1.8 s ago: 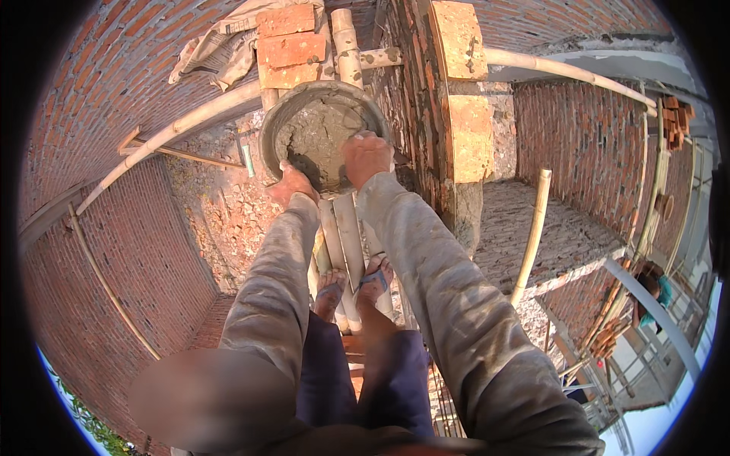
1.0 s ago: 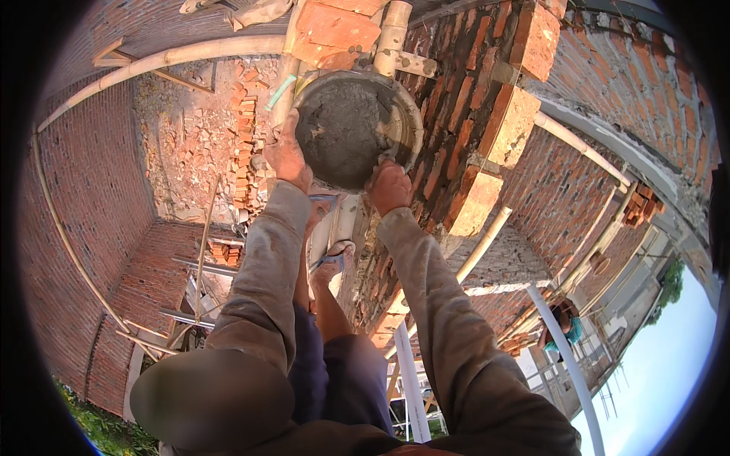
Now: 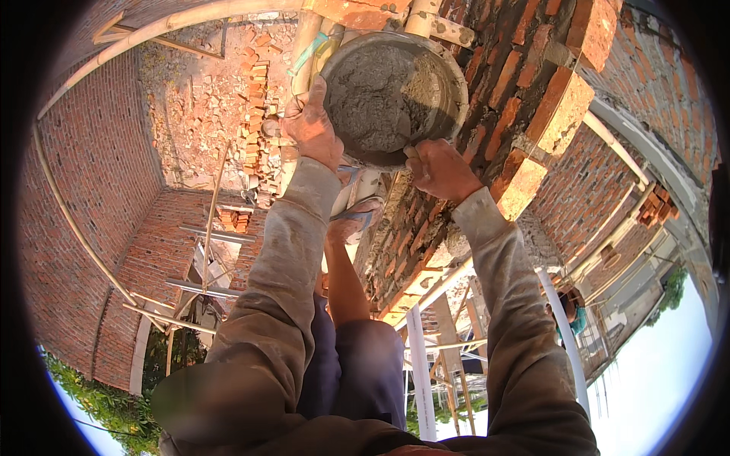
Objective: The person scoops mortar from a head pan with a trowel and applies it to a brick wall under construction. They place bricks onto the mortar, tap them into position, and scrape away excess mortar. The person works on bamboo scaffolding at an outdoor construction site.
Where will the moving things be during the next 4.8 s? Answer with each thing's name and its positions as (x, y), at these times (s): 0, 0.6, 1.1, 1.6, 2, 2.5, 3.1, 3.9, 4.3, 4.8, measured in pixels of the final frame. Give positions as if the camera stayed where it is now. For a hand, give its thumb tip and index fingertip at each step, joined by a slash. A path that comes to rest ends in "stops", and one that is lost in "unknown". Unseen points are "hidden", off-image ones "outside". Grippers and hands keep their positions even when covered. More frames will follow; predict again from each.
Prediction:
round mortar pan: (390, 100) (369, 101) (407, 103) (387, 104) (370, 101) stops
wooden-handled trowel: (413, 135) (377, 144) (565, 201) (441, 148) (392, 120) (392, 120) (392, 120) (389, 116) (420, 101) (405, 113)
red clay brick: (594, 31) (594, 31) (594, 31) (594, 31) (594, 31) (594, 31) (595, 31) (332, 238) (332, 237) (352, 242)
left hand: (319, 80)/(319, 86) (287, 94)/(294, 98) (468, 6)/outside (355, 55)/(351, 41) (375, 200)/(372, 174) (372, 253)/(372, 243) (400, 246)/(396, 232) (317, 222)/(326, 200) (317, 214)/(330, 203) (346, 221)/(347, 207)
right hand: (414, 162)/(423, 164) (410, 178)/(414, 177) (554, 266)/(551, 276) (434, 227)/(449, 207) (439, 172)/(452, 159) (593, 43)/(622, 46) (581, 33)/(596, 36) (379, 159)/(400, 153) (422, 135)/(420, 129) (405, 140)/(415, 135)

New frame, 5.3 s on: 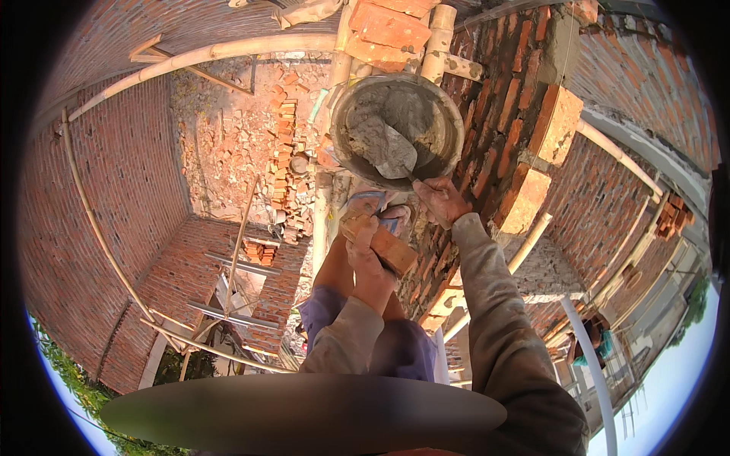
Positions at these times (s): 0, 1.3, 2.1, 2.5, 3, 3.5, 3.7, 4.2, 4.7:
wooden-handled trowel: (396, 157) (610, 61) (632, 121) (648, 104) (570, 30) (572, 80) (484, 129) (410, 152) (410, 152)
red clay brick: (380, 242) (413, 227) (415, 228) (417, 228) (412, 229) (413, 228) (402, 228) (465, 212) (481, 247)
left hand: (370, 219)/(378, 207) (420, 202)/(416, 196) (419, 208)/(410, 193) (416, 207)/(407, 195) (409, 208)/(401, 198) (408, 207)/(398, 197) (399, 203)/(400, 192) (438, 202)/(445, 178) (460, 218)/(469, 206)
right hand: (412, 184)/(419, 203) (593, 96)/(603, 96) (628, 177)/(633, 163) (653, 184)/(654, 159) (598, 65)/(597, 68) (617, 146)/(617, 138) (527, 210)/(534, 203) (474, 222)/(493, 184) (499, 252)/(478, 222)

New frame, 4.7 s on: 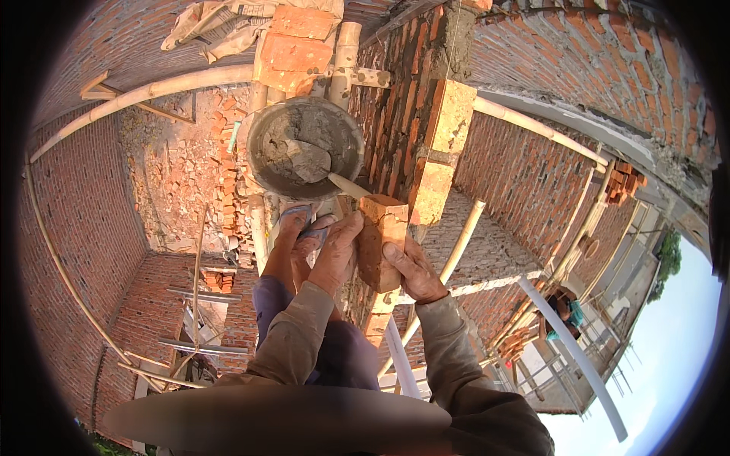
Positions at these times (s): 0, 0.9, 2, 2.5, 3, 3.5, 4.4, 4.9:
wooden-handled trowel: (319, 169) (319, 169) (319, 169) (319, 169) (317, 164) (304, 190) (488, 72) (514, 101)
red clay brick: (382, 241) (467, 47) (467, 46) (467, 43) (469, 42) (469, 42) (461, 41) (467, 43)
left hand: (359, 217)/(371, 205) (350, 217)/(361, 198) (359, 217)/(369, 200) (361, 218)/(369, 200) (327, 211)/(335, 203) (270, 139)/(268, 127) (460, 40)/(444, 16) (426, 65)/(397, 40)
right hand: (391, 242)/(376, 218) (451, 46)/(478, 23) (474, 49)/(475, 57) (473, 47)/(472, 50) (343, 182)/(345, 156) (342, 242)/(351, 222) (477, 121)/(476, 109) (501, 142)/(502, 144)

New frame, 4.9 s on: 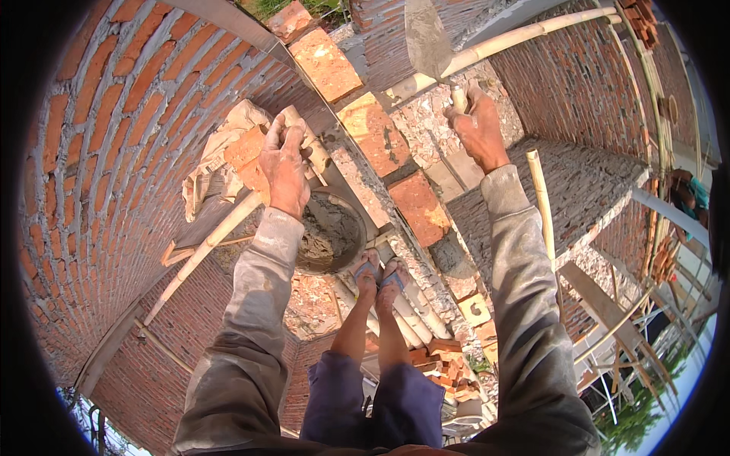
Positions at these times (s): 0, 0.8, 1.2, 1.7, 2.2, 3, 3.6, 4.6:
wooden-handled trowel: (431, 51) (376, 84) (430, 117) (367, 96) (300, 99) (322, 111) (343, 177) (354, 143)
left hand: (304, 127)/(284, 121) (384, 298)/(383, 295) (398, 305)/(393, 289) (390, 282)/(392, 274) (382, 288)/(378, 277) (379, 283)/(381, 276) (372, 275)/(384, 272) (318, 117)/(323, 120)
right hand: (443, 108)/(452, 107) (398, 121)/(399, 111) (465, 164)/(464, 162) (398, 168)/(399, 161) (315, 133)/(329, 139) (333, 150)/(344, 153) (365, 225)/(374, 223) (359, 184)/(345, 197)

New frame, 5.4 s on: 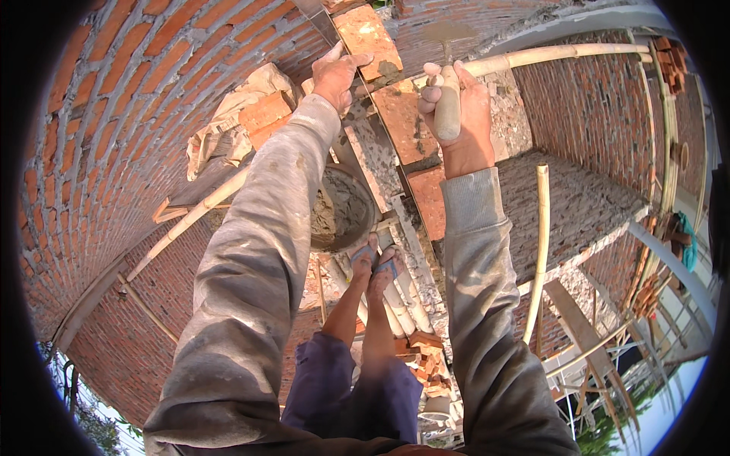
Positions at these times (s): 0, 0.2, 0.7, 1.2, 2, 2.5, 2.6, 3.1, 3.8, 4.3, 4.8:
wooden-handled trowel: (447, 63) (435, 80) (475, 111) (467, 146) (447, 139) (472, 256) (476, 273) (445, 320) (367, 205) (422, 328) (484, 314)
left hand: (373, 59)/(346, 45) (369, 60)/(346, 45) (394, 102)/(363, 95) (395, 105)/(378, 99) (418, 129)/(392, 124) (411, 124)/(400, 121) (408, 128)/(398, 125) (375, 318)/(377, 313) (282, 373)/(279, 365) (317, 368)/(311, 357) (400, 310)/(384, 290)
right hand: (456, 66)/(429, 68) (442, 58)/(420, 62) (485, 136)/(459, 147) (486, 167)/(462, 179) (472, 166)/(472, 166) (491, 282)/(494, 273) (495, 300)/(499, 291) (456, 358)/(446, 361) (375, 221)/(371, 232) (427, 337)/(424, 342) (459, 355)/(467, 349)

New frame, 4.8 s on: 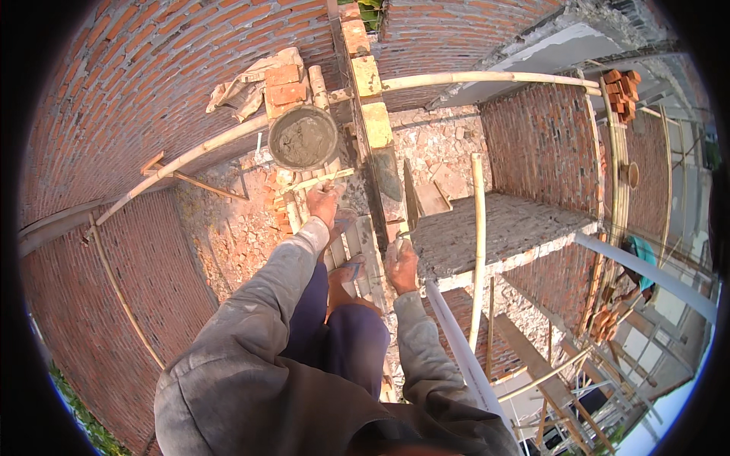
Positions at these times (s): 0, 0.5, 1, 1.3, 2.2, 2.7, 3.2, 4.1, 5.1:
round mortar pan: (303, 138) (303, 138) (303, 138) (303, 138) (302, 140) (301, 137) (324, 142) (332, 215) (332, 213)
wooden-handled trowel: (409, 205) (388, 173) (427, 243) (409, 308) (388, 329) (382, 323) (380, 317) (387, 308) (337, 224)
left hand: (342, 187)/(333, 181) (381, 140)/(369, 144) (333, 187)/(329, 188) (283, 224)/(279, 219) (266, 149)/(260, 151) (265, 142)/(263, 145) (297, 139)/(292, 143) (307, 213)/(303, 218) (303, 221)/(300, 212)
right hand: (389, 248)/(397, 246) (378, 191)/(383, 194) (404, 267)/(398, 273) (385, 328)/(380, 336) (376, 356)/(379, 362) (370, 350)/(373, 355) (369, 348)/(373, 352) (387, 340)/(389, 345) (352, 246)/(356, 240)

